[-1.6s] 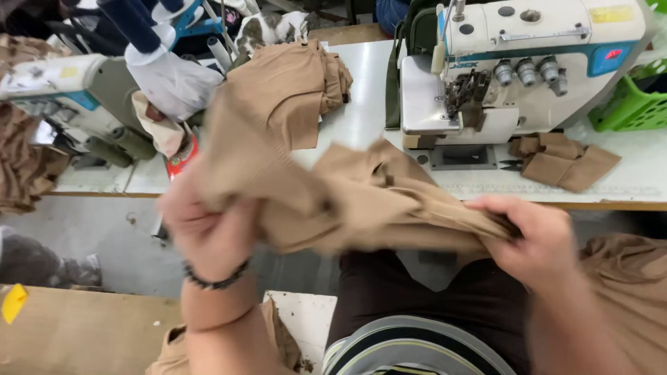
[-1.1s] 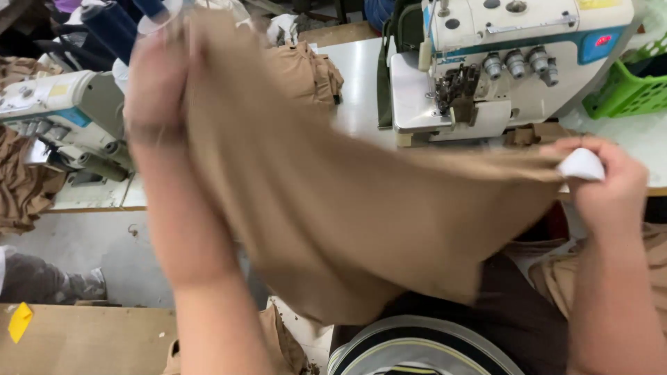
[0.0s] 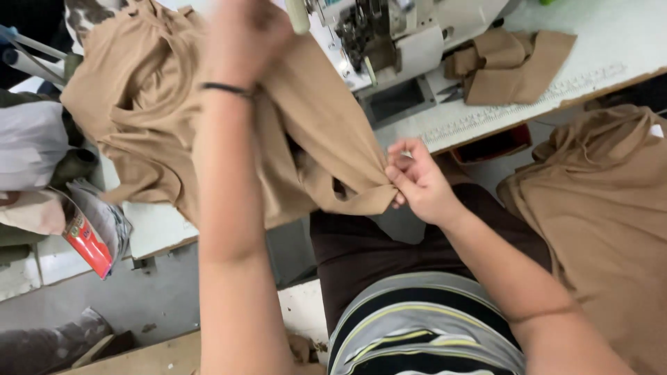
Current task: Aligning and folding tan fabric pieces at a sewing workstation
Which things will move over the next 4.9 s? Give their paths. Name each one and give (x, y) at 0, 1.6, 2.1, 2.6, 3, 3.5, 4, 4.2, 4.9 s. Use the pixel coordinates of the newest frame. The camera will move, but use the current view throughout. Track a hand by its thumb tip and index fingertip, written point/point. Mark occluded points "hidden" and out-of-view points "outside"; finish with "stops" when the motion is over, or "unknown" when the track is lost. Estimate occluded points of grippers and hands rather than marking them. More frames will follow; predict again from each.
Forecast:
tan shirt: (307, 141) (297, 133) (300, 128) (291, 130) stops
tan ribbed fabric strip: (521, 71) hidden hidden (436, 190) (320, 176) (327, 174) (344, 174) (352, 181) (358, 213)
tan ribbed fabric strip: (477, 57) (477, 57) (477, 57) (477, 57) (477, 57) (506, 151) (524, 107) (539, 72) (539, 72)
left hand: (318, 40)/(297, 24) (324, 43)/(313, 51) (324, 33)/(316, 40) (406, 169)/(410, 156) (277, 167)/(282, 167) (285, 166)/(286, 167) (312, 173)/(319, 159) (356, 176)/(348, 179) (331, 194)/(330, 206)

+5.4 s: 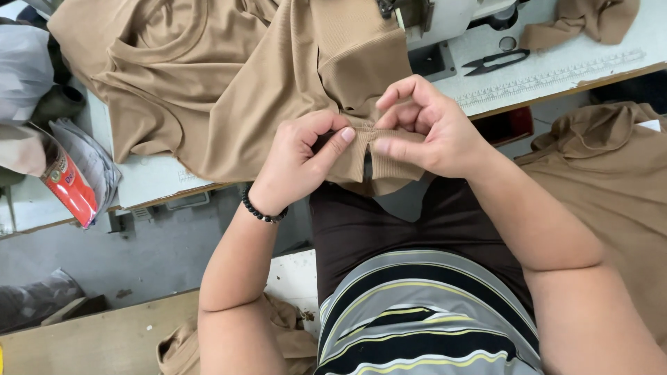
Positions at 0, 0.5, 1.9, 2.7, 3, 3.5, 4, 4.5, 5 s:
tan shirt: (297, 78) (297, 78) (297, 78) (297, 78) (297, 78) (297, 78) (304, 111) (313, 105) (307, 118)
tan ribbed fabric strip: (375, 161) (369, 158) (335, 90) (313, 119) (313, 123) (312, 126) (342, 86) (382, 76) (371, 93)
left hand: (348, 128)/(354, 138) (353, 174)/(349, 179) (344, 126)/(342, 135) (333, 167)/(335, 172) (339, 174)/(341, 178) (332, 171)/(342, 176) (371, 38)/(373, 34) (393, 59)/(384, 57) (375, 72)/(377, 63)
right hand: (380, 144)/(381, 104) (410, 146)/(403, 160) (358, 120)/(362, 121) (329, 134)/(334, 110) (318, 158)/(309, 139) (308, 143)/(316, 118) (349, 143)/(339, 131) (395, 94)/(402, 60) (389, 86)/(387, 84)

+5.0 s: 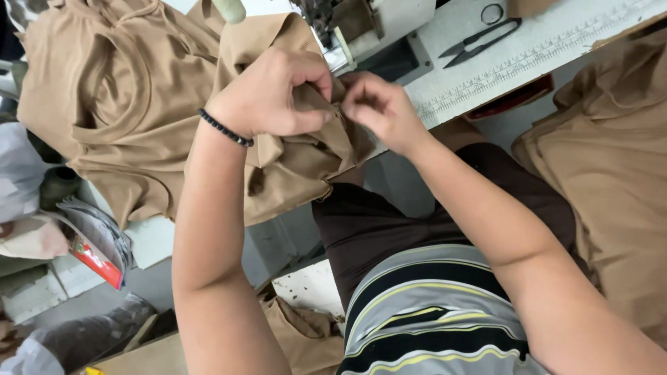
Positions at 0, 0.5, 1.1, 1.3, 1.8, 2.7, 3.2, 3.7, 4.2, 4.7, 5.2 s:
tan shirt: (281, 151) (282, 152) (256, 112) (253, 112) (251, 118) (245, 124) (241, 129) (264, 169) (268, 187) (222, 156) (197, 173)
tan ribbed fabric strip: (328, 130) (333, 137) (332, 158) (331, 158) (323, 149) (319, 156) (321, 160) (330, 155) (324, 162) (320, 174) (310, 181)
left hand: (323, 114)/(322, 103) (326, 115)/(332, 108) (323, 123)/(329, 132) (321, 146)/(323, 146) (320, 158)/(322, 162) (317, 166)/(320, 171) (315, 167)/(320, 169) (317, 137)/(293, 125) (296, 131)/(278, 131) (285, 150)/(292, 156) (272, 147)/(285, 150)
right hand: (350, 112)/(347, 110) (340, 112)/(362, 93) (348, 133)/(375, 131) (345, 130)/(369, 140) (341, 130)/(368, 146) (338, 147)/(362, 162) (331, 169)/(360, 176) (349, 134)/(383, 129) (340, 135)/(359, 148) (339, 148)/(356, 163) (331, 152)/(347, 166)

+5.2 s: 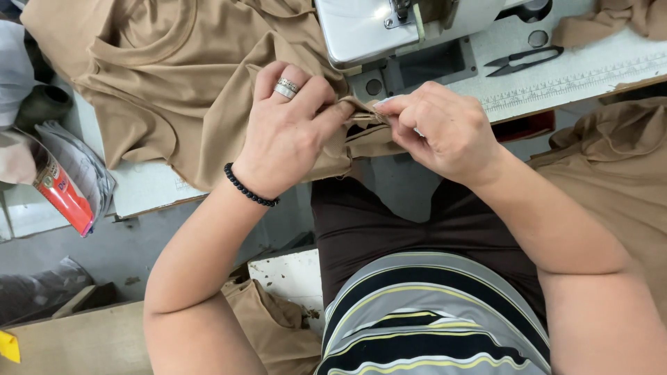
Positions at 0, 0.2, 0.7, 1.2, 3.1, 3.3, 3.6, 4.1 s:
tan shirt: (250, 104) (249, 107) (259, 98) (262, 95) (326, 86) (333, 87) (321, 75) (324, 76)
tan ribbed fabric strip: (365, 138) (369, 139) (373, 139) (375, 138) (369, 78) (373, 79) (388, 70) (396, 82)
left hand: (338, 95)/(347, 102) (325, 98)/(323, 127) (365, 123)/(325, 127) (352, 115)/(326, 132) unknown
right hand: (394, 113)/(408, 129) (395, 113)/(407, 129) (397, 118)/(412, 138) (398, 114)/(411, 134) (404, 20)/(436, 14) (407, 37)/(427, 39) (411, 82)/(423, 76) (395, 67)/(400, 82)

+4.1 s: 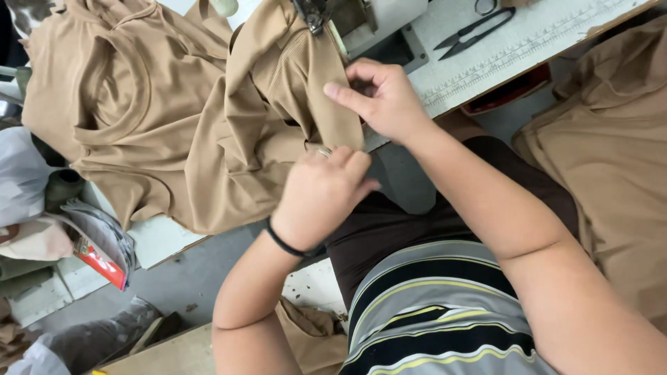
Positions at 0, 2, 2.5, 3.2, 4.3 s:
tan shirt: (261, 120) (241, 163) (240, 158) (249, 138) (248, 142)
tan ribbed fabric strip: (333, 104) (336, 114) (333, 104) (337, 89) (325, 94)
right hand: (329, 90)/(341, 100) (339, 96)/(345, 84) (346, 85)/(343, 74) (363, 90)/(355, 93) (313, 9)/(324, 24)

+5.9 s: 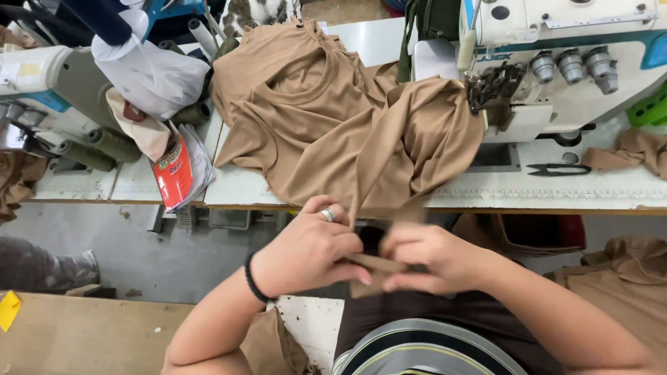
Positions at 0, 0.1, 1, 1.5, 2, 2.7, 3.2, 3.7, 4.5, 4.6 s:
tan shirt: (375, 151) (375, 151) (375, 151) (374, 163) (386, 164) (383, 164) (373, 160) (365, 155) (392, 166) (391, 168)
tan ribbed fabric strip: (377, 266) (388, 276) (436, 182) (451, 152) (459, 154) (460, 161) (420, 163) (361, 165) (364, 183) (364, 184)
left hand: (372, 279)/(354, 257) (366, 269)/(354, 260) (346, 109)/(349, 107) (316, 158)/(312, 158) (393, 163)/(388, 160) (361, 141)/(366, 140) (346, 159)/(357, 152) (310, 188)/(315, 184) (350, 223)/(343, 228) (351, 224)/(343, 228)
right hand: (382, 286)/(405, 271) (395, 290)/(414, 279) (419, 135)/(422, 126) (426, 166)/(424, 168) (432, 160)/(432, 154) (434, 167)/(437, 158) (428, 171)/(425, 164) unknown

